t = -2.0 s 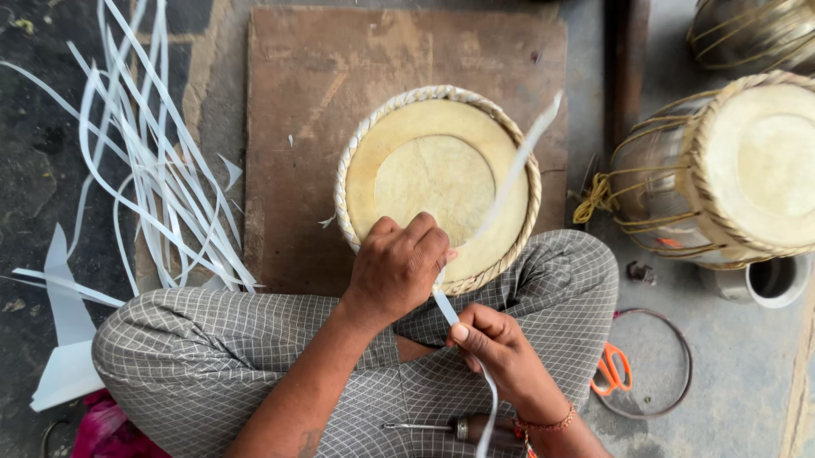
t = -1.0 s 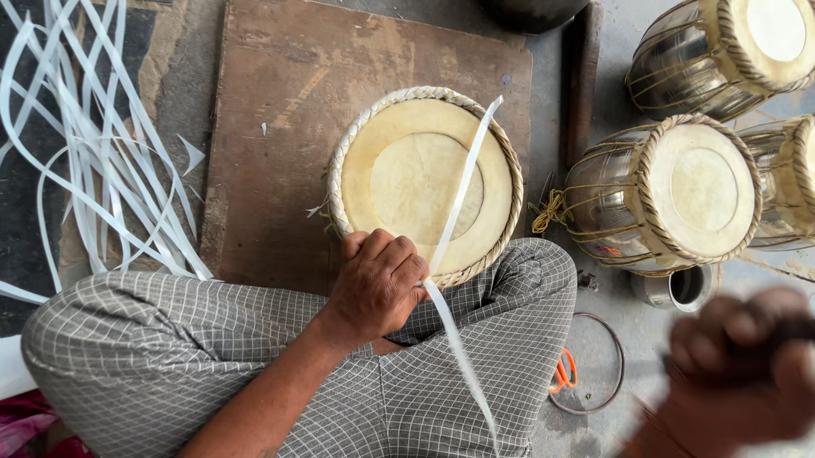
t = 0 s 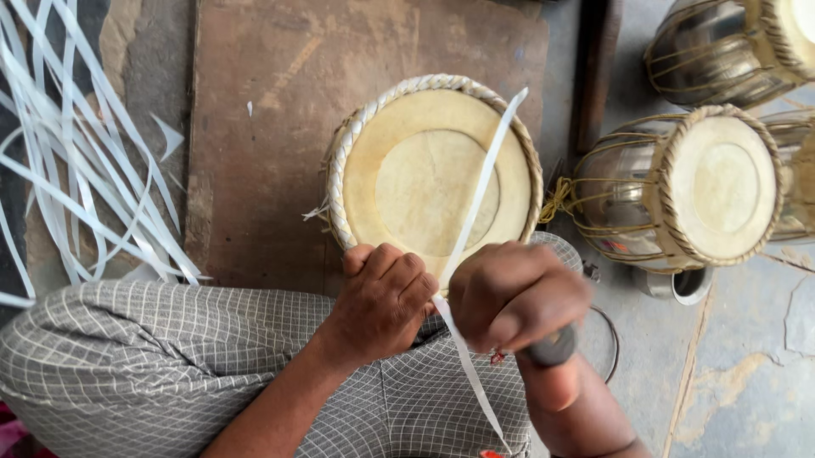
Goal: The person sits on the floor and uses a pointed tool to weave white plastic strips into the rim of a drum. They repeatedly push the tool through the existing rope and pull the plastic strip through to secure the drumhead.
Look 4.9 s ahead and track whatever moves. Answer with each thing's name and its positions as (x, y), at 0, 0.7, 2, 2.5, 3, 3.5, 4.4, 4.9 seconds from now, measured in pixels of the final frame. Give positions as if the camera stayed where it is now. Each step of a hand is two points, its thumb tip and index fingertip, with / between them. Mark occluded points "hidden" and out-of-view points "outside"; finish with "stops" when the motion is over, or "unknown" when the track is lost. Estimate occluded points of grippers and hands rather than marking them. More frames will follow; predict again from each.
tabla drum with white-woven rim: (434, 184) (430, 186) (447, 198) (450, 210) stops
wooden-handled awl: (535, 333) (535, 373) (499, 369) (468, 389) (506, 424) stops
white plastic strip: (442, 293) (439, 291) (444, 294) (442, 294) (489, 332) (474, 324) (473, 349) (487, 350)
left hand: (433, 300)/(433, 284) (434, 307)/(432, 286) (443, 307)/(435, 290) (452, 267)/(428, 247) (480, 315)/(479, 314) (488, 370)/(470, 338) (498, 377)/(491, 361) (504, 396)/(494, 386)
right hand: (573, 394)/(495, 352) (543, 408)/(527, 354) (496, 385)/(505, 333) (468, 388)/(453, 334) (492, 332)/(472, 334) (492, 364)/(484, 350) (495, 387)/(514, 349) (500, 393)/(508, 383)

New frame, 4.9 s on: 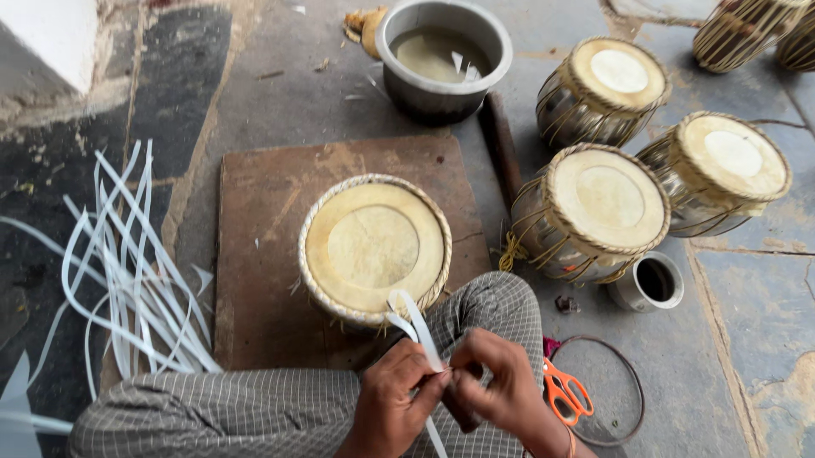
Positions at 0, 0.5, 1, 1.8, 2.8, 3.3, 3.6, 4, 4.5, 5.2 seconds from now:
tabla drum with white-woven rim: (374, 252) (374, 252) (374, 252) (366, 247) (365, 239) (369, 240) (371, 240) (363, 241) (352, 272) (344, 249)
wooden-handled awl: (451, 397) (431, 378) (429, 377) outside (416, 454) (416, 454) (416, 454) (416, 454) (416, 454) (397, 282)
white plastic strip: (420, 337) (387, 316) (387, 317) (390, 330) (412, 356) (408, 352) (411, 353) (403, 356) (338, 198) (350, 160)
left hand: (445, 372)/(438, 368) (373, 311)/(360, 315) (372, 308)/(360, 312) (365, 332)/(374, 312) (384, 328)/(372, 310) (382, 330)/(373, 314) (384, 331)/(374, 314) (375, 321)/(376, 309) (359, 260)/(345, 272) (353, 231)/(355, 221)
right hand: (455, 381)/(460, 372) (424, 397)/(424, 351) (420, 398)/(422, 353) outside (417, 332)/(407, 355) (418, 351)/(418, 373) (413, 363)/(409, 379) (412, 383)/(406, 400) (490, 268)/(465, 274) (437, 310)/(432, 264)

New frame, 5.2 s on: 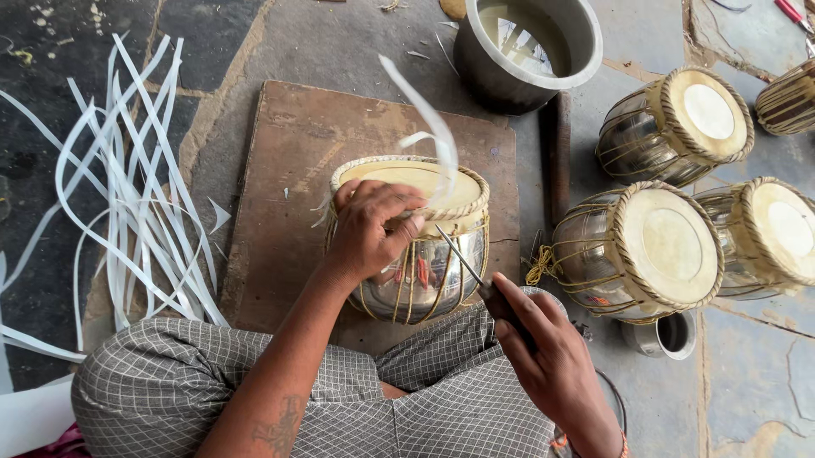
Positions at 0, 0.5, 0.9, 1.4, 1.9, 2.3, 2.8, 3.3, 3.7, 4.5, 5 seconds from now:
tabla drum with white-woven rim: (410, 237) (402, 232) (401, 230) (399, 232) (405, 233) (406, 235) (409, 255) stops
wooden-handled awl: (493, 298) (471, 278) (469, 274) (468, 270) (470, 268) (446, 297) (439, 350) (439, 350) (439, 350) (439, 350) (445, 335)
white plastic strip: (442, 142) (470, 173) (482, 200) (466, 231) (453, 228) (457, 228) (477, 273) (485, 309) (467, 271) (422, 259) (434, 263)
left hand: (423, 219)/(422, 208) (446, 235)/(422, 207) (446, 233)/(421, 206) (444, 231)/(417, 206) (444, 235)/(418, 208) (449, 236)/(425, 217) (435, 262)/(443, 252) (438, 261)/(441, 255) (440, 261)/(442, 253) (451, 273)/(448, 261) (437, 261)/(431, 255)
right hand: (500, 326)/(503, 276) (488, 312)/(487, 266) (493, 310)/(482, 264) (473, 299)/(482, 262) (479, 299)/(481, 258) (470, 299)/(440, 280) (525, 321)/(498, 306) (545, 370)/(518, 362) (506, 280)/(499, 265) (450, 267)/(458, 234) (430, 358)/(457, 323)

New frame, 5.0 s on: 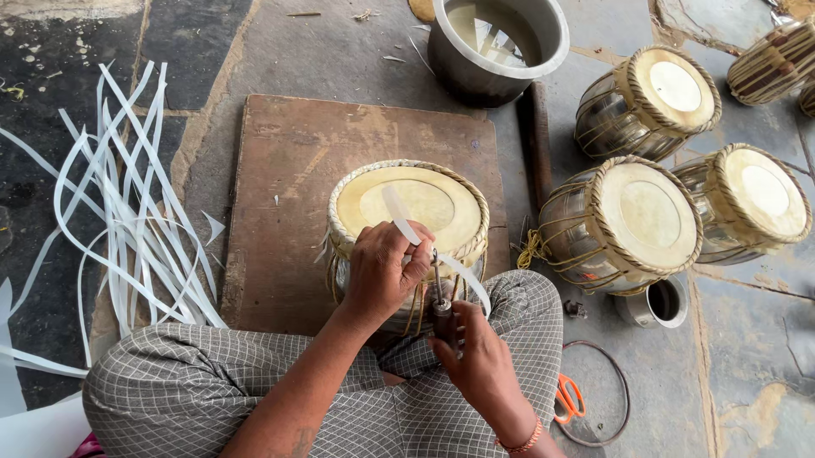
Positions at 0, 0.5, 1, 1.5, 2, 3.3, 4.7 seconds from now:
wooden-handled awl: (443, 316) (433, 318) (432, 320) (463, 321) (462, 440) hidden (553, 322)
white plastic strip: (427, 247) (433, 252) (433, 252) (441, 255) (455, 269) (458, 306) (437, 268)
left hand: (429, 245)/(423, 239) (434, 246)/(429, 239) (434, 246)/(427, 238) (446, 261)/(439, 245) (437, 262)/(435, 252) (441, 266)/(436, 260) (442, 253)/(426, 259)
right hand: (432, 342)/(455, 306) (410, 348)/(443, 310) (407, 351)/(439, 314) (459, 354)/(467, 320) outside (475, 363)/(482, 365) (567, 358)/(556, 308)

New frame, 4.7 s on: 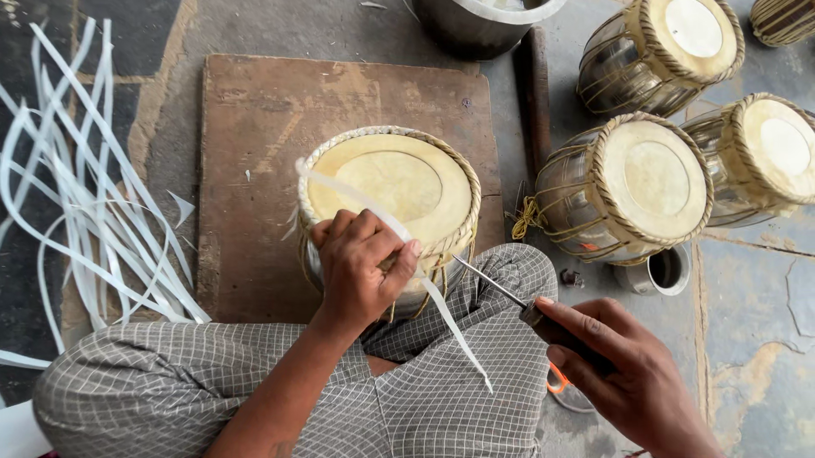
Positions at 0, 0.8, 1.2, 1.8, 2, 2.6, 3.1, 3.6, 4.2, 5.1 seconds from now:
tabla drum with white-woven rim: (390, 216) (386, 196) (385, 196) (384, 207) (386, 211) (381, 218) (383, 224) (395, 221) (389, 211) (376, 209)
wooden-handled awl: (541, 321) (532, 281) (518, 280) (491, 300) (459, 335) (410, 317) (410, 317) (410, 317) (410, 317) (407, 291)
white plastic strip: (414, 261) (401, 232) (402, 232) (402, 240) (405, 241) (465, 261) (461, 298) (424, 254) (415, 247) (399, 202)
left hand: (419, 244)/(402, 250) (425, 252)/(414, 247) (422, 250)/(406, 257) (416, 246)/(405, 250) (423, 251)/(405, 256) (413, 267)/(416, 256) (405, 248)/(398, 242) (428, 265)/(417, 234) (423, 243)/(412, 235) (410, 204)/(395, 198)
right hand: (555, 356)/(545, 302) (555, 311)/(517, 272) (532, 313)/(506, 273) (493, 332)/(486, 283) (483, 334)/(443, 314) (470, 254)/(426, 296) (557, 364)/(523, 354) (438, 263)/(423, 234) (445, 259)/(457, 223) (395, 323)/(395, 270)

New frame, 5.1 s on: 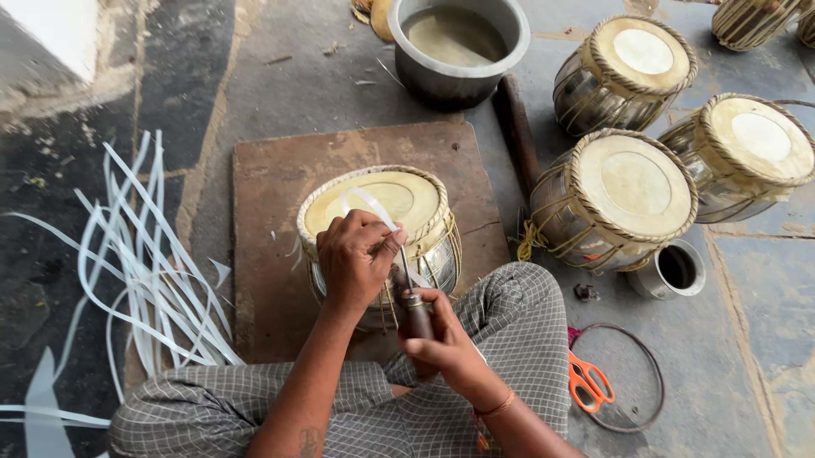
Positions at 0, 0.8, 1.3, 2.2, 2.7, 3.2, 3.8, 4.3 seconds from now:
tabla drum with white-woven rim: (378, 242) (394, 247) (388, 246) (392, 235) (391, 241) (388, 245) (387, 252) (385, 245)
wooden-handled awl: (415, 312) hidden hidden hidden hidden (544, 397) (467, 240) (431, 247)
white plastic strip: (393, 232) (445, 315) (455, 317) (439, 297) (445, 340) (431, 366) stops
left hand: (407, 233)/(395, 230) (425, 287)/(418, 275) (423, 289)/(419, 262) (426, 287)/(415, 279) (425, 305)/(411, 289) (418, 325)/(400, 308) (398, 302)/(390, 297) (392, 296)/(389, 281)
right hand: (407, 341)/(404, 295) (443, 298)/(453, 279) (494, 338)/(502, 324) (434, 315)/(438, 322) (461, 353)/(470, 337) (547, 404)/(526, 384) (496, 195)/(474, 175) (417, 215)/(399, 204)

